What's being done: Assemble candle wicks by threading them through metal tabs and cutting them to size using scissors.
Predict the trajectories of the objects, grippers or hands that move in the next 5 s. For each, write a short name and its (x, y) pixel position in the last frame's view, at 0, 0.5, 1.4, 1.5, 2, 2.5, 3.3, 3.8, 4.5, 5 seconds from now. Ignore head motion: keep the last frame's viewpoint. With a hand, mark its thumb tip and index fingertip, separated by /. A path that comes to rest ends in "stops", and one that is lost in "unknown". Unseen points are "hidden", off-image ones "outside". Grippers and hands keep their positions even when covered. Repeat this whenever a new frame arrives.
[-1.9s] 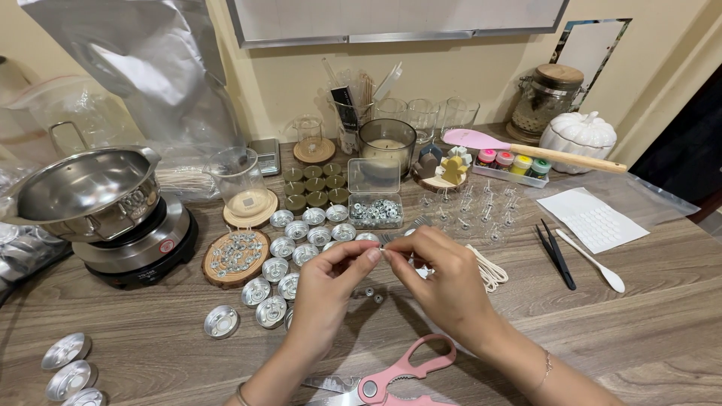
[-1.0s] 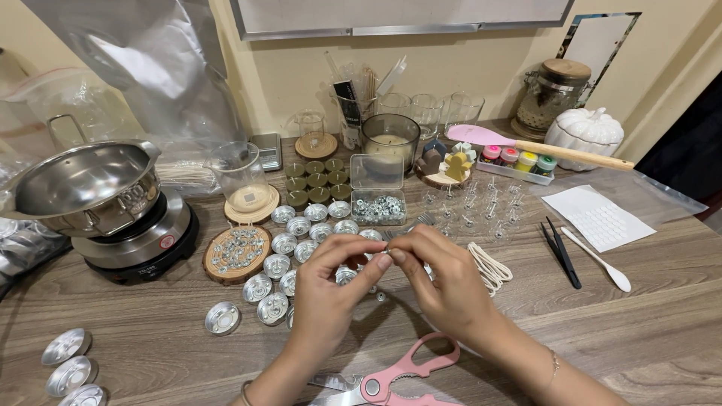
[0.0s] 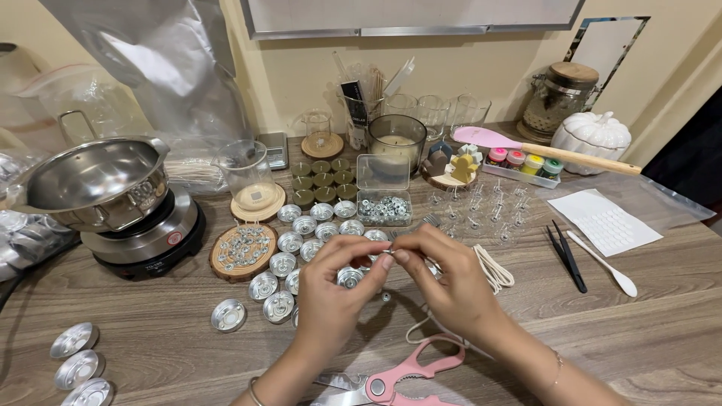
pink-handled scissors: (397, 382) (397, 382) (397, 382) (397, 382) (397, 382) (397, 382) (397, 382) (397, 385) (409, 287) (395, 290)
long white wick string: (492, 271) (492, 273) (460, 339) (460, 339) (454, 336) (453, 335) (446, 327) (477, 284) (475, 280) (472, 279)
small metal wick tab: (390, 250) (396, 255) (394, 262) (394, 262) (400, 254) (401, 259) (392, 254) (386, 251) (360, 234) (359, 235)
left hand: (386, 262)/(387, 248) (390, 266)/(391, 249) (389, 275)/(383, 261) (388, 274)/(383, 262) (397, 278)/(388, 249) (393, 274)/(393, 253) (379, 266)/(382, 255) (376, 261)/(379, 249) (356, 244)/(356, 232) (356, 244)/(355, 238)
right hand: (400, 258)/(396, 249) (401, 257)/(397, 254) (403, 266)/(389, 266) (404, 264)/(390, 264) (406, 258)/(395, 258) (406, 261)/(394, 261) (405, 260)/(403, 239) (440, 393)/(427, 365) (408, 317)/(393, 314) (383, 311)/(378, 292)

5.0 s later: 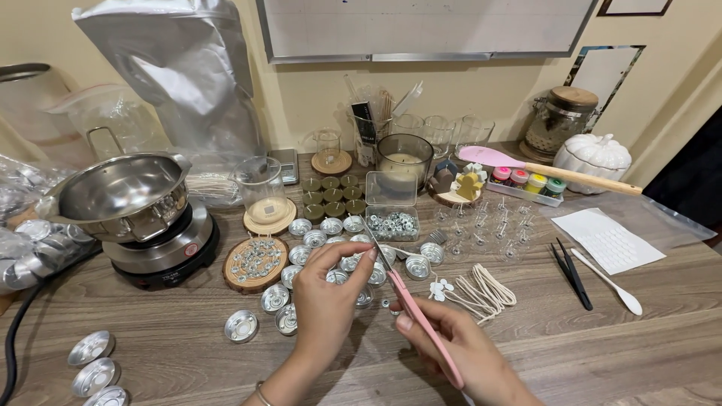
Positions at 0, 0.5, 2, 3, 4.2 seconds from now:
pink-handled scissors: (408, 302) (407, 300) (370, 386) (390, 381) (390, 381)
long white wick string: (483, 292) (481, 292) (479, 297) (500, 287) (502, 286)
small metal wick tab: (375, 248) (375, 248) (224, 271) hidden hidden
left hand: (373, 257)/(371, 251) (372, 257)/(372, 252) (219, 276)/(212, 264) (408, 304)/(406, 289) (399, 314)/(394, 303)
right hand: (397, 322)/(391, 304) (396, 326)/(397, 296) (413, 394)/(384, 358) (422, 305)/(417, 298) (436, 291)/(434, 288)

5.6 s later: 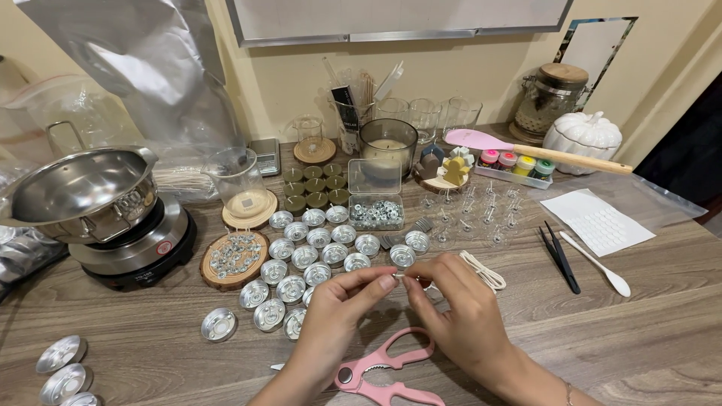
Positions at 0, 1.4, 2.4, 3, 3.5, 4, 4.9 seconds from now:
long white wick string: (483, 272) (481, 277) (479, 276) (480, 273) (479, 276) (479, 275) (468, 285)
small metal wick tab: (396, 276) (397, 284) (395, 286) (393, 282) (393, 283) (392, 284) (371, 271)
left hand: (387, 283)/(397, 275) (391, 293)/(395, 280) (389, 296)/(391, 283) (385, 293)/(387, 282) (387, 295)/(387, 280) (385, 295)/(384, 286) (362, 279)/(365, 273)
right hand: (409, 284)/(413, 272) (405, 287)/(404, 283) (402, 290)/(403, 282) (403, 289)/(399, 280) (402, 288)/(400, 282) (401, 289)/(400, 284) (418, 379)/(412, 353)

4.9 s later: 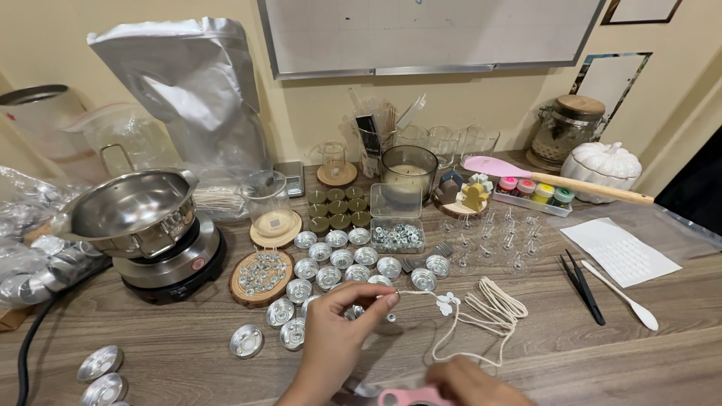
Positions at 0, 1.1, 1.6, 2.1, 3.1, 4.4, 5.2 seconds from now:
pink-handled scissors: (400, 398) (394, 320) (393, 324) (410, 350) (381, 398) (402, 392) (402, 392)
long white wick string: (492, 310) (484, 302) (487, 307) (483, 309) (483, 309) (504, 301) (502, 303)
small metal wick tab: (398, 292) (360, 264) (364, 268) (324, 244) (226, 283) hidden hidden
left hand: (389, 299)/(392, 294) (357, 273)/(360, 266) (359, 276)/(363, 270) (317, 253)/(318, 249) (222, 291)/(218, 282) (384, 319)/(386, 311) (371, 327)/(378, 317)
right hand: (439, 404)/(433, 376) (385, 336)/(387, 339) (382, 343)/(381, 329) (403, 377)/(408, 340) (419, 396)/(401, 365) (417, 316)/(424, 304) (421, 311)/(420, 303)

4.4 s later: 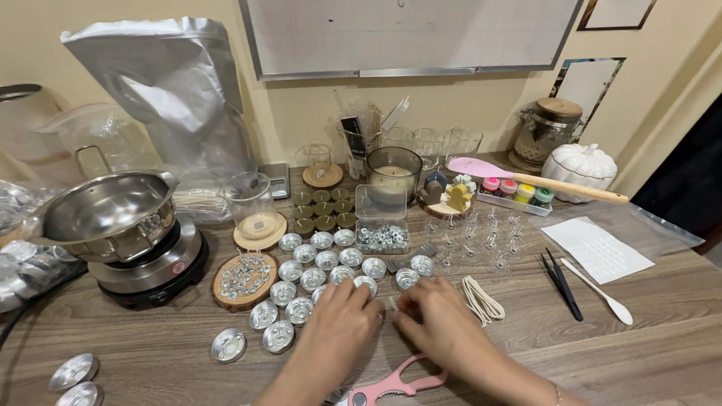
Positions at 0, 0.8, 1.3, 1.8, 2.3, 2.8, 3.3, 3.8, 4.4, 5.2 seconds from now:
small metal wick tab: hidden (369, 317) (379, 305) (386, 303) (391, 309) (380, 325) (391, 313) (390, 318) (392, 310) (385, 298)
left hand: (365, 322)/(367, 314) (352, 331)/(358, 321) (372, 315)/(370, 306) (375, 305)/(382, 299) (381, 312)/(388, 303) (384, 335)/(378, 314) (383, 323)/(381, 309) (381, 329)/(379, 312) (385, 323)/(383, 300) (383, 311)/(380, 306)
right hand: (397, 318)/(404, 307) (401, 314)/(400, 305) (403, 309)/(400, 298) (400, 312)/(402, 300) (403, 313)/(403, 302) (409, 308)/(410, 296) (402, 321)/(401, 308) (402, 326)/(398, 311) (406, 313)/(403, 307) (413, 309)/(407, 296)

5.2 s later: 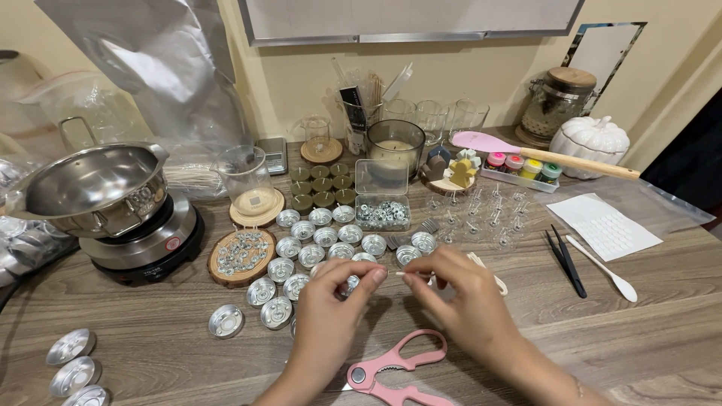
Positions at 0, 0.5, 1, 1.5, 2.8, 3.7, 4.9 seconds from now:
small metal wick tab: (384, 271) (392, 284) (392, 290) (390, 292) (384, 296) (405, 289) (389, 293)
left hand: (382, 283)/(378, 278) (384, 291)/(390, 286) (387, 300)/(390, 287) (384, 303)/(387, 290) (376, 303)/(382, 296) (388, 310)/(387, 272) (379, 305)/(383, 292)
right hand: (412, 281)/(406, 268) (405, 294)/(404, 279) (403, 298)/(398, 288) (400, 299)/(395, 291) (393, 312)/(391, 291) (408, 298)/(402, 280) (395, 303)/(386, 298)

